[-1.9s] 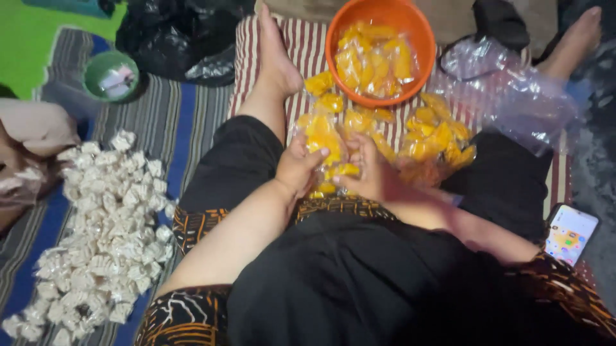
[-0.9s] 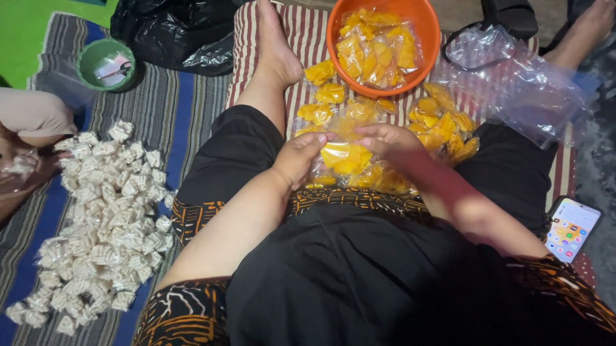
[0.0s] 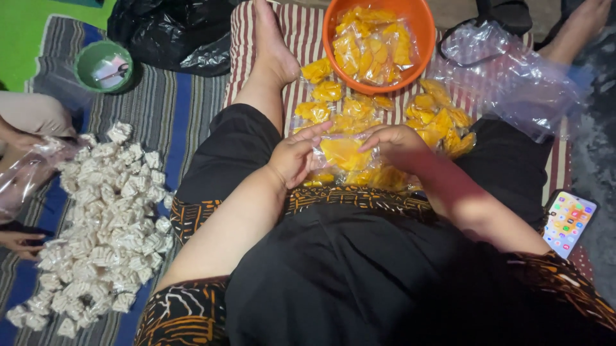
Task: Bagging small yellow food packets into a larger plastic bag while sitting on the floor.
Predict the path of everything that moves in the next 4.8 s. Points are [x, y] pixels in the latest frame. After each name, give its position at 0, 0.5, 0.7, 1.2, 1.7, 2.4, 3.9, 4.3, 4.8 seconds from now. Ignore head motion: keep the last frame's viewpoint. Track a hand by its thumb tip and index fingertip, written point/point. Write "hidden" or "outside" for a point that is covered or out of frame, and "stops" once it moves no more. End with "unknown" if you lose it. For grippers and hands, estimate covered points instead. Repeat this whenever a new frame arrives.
clear bag of yellow food: [344, 154] [343, 150] [343, 150] [342, 148] [347, 138] [343, 137] [340, 170] stops
left hand: [319, 137]/[329, 120] [332, 151]/[333, 142] [332, 150]/[332, 142] [332, 148]/[331, 141] [331, 155]/[330, 146] [325, 150]/[326, 140] [333, 154]/[335, 151] stops
right hand: [377, 151]/[363, 151] [381, 146]/[362, 150] [377, 145]/[360, 149] [359, 152]/[353, 132] [368, 149]/[365, 124] [357, 165]/[357, 118] [360, 168]/[360, 179] [357, 174]/[353, 173] [356, 174]/[352, 174]

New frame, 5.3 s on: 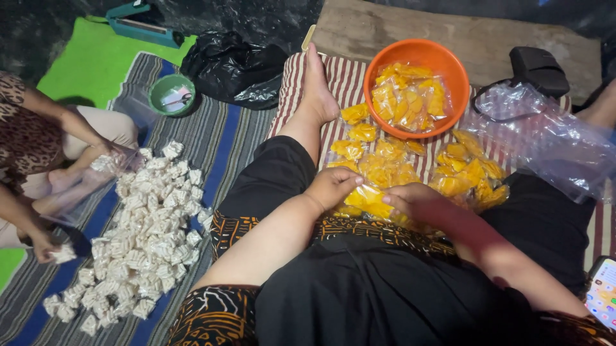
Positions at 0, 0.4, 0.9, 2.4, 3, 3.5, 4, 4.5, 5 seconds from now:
clear bag of yellow food: [369, 199] [368, 199] [368, 195] [371, 208] [371, 200] [369, 204] [373, 204] [376, 195] [391, 183]
left hand: [361, 182]/[360, 183] [360, 181]/[360, 181] [357, 181]/[358, 179] [371, 219]/[371, 208] [365, 201]/[368, 189] [369, 195]/[370, 186] [366, 193]/[369, 190] [365, 185]/[367, 186] [341, 167]/[353, 170]
right hand: [387, 201]/[382, 201] [387, 200]/[381, 199] [388, 194]/[383, 191] [372, 203]/[375, 181] [391, 182]/[390, 165] [383, 193]/[381, 185] [386, 187]/[386, 171] [393, 173]/[391, 165] [411, 175]/[409, 169]

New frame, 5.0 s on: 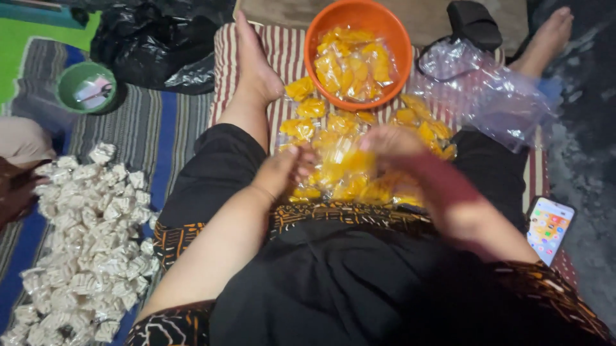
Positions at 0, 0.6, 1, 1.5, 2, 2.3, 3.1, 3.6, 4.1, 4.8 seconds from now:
clear bag of yellow food: [346, 160] [351, 68] stops
clear bag of yellow food: hidden hidden hidden [425, 135] [425, 135] [419, 133] [344, 126] [333, 152] [324, 154] [337, 146]
left hand: [295, 148]/[308, 149] [275, 133]/[288, 128] [278, 139]/[289, 134] [276, 139]/[285, 134] [276, 139]/[285, 134] [277, 139]/[286, 134] [301, 155]/[308, 131] [312, 151]/[317, 146] [300, 139]/[304, 133] [297, 141]/[299, 134]
right hand: [366, 148]/[364, 142] [395, 81]/[398, 59] [456, 110]/[456, 100] [441, 125]/[441, 116] [420, 131]/[420, 114] [415, 124]/[411, 118] [376, 117]/[374, 111] [350, 132]/[343, 133] [346, 134]/[339, 136] [360, 139]/[351, 134]

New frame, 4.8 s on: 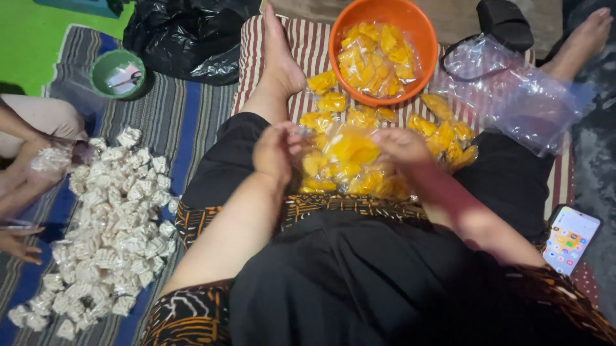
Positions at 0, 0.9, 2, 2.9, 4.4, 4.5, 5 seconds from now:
clear bag of yellow food: [350, 148] [337, 161] [342, 168] [365, 73] stops
left hand: [312, 142]/[314, 135] [317, 150]/[320, 142] [262, 121]/[267, 116] [293, 132]/[298, 126] [331, 166]/[326, 148] [331, 162]/[330, 150] [335, 169]/[333, 154]
right hand: [374, 142]/[365, 137] [354, 157]/[353, 156] [363, 168]/[362, 156] [375, 190]/[368, 165] [392, 162]/[393, 156] [396, 160]/[397, 149] [372, 160]/[366, 152]

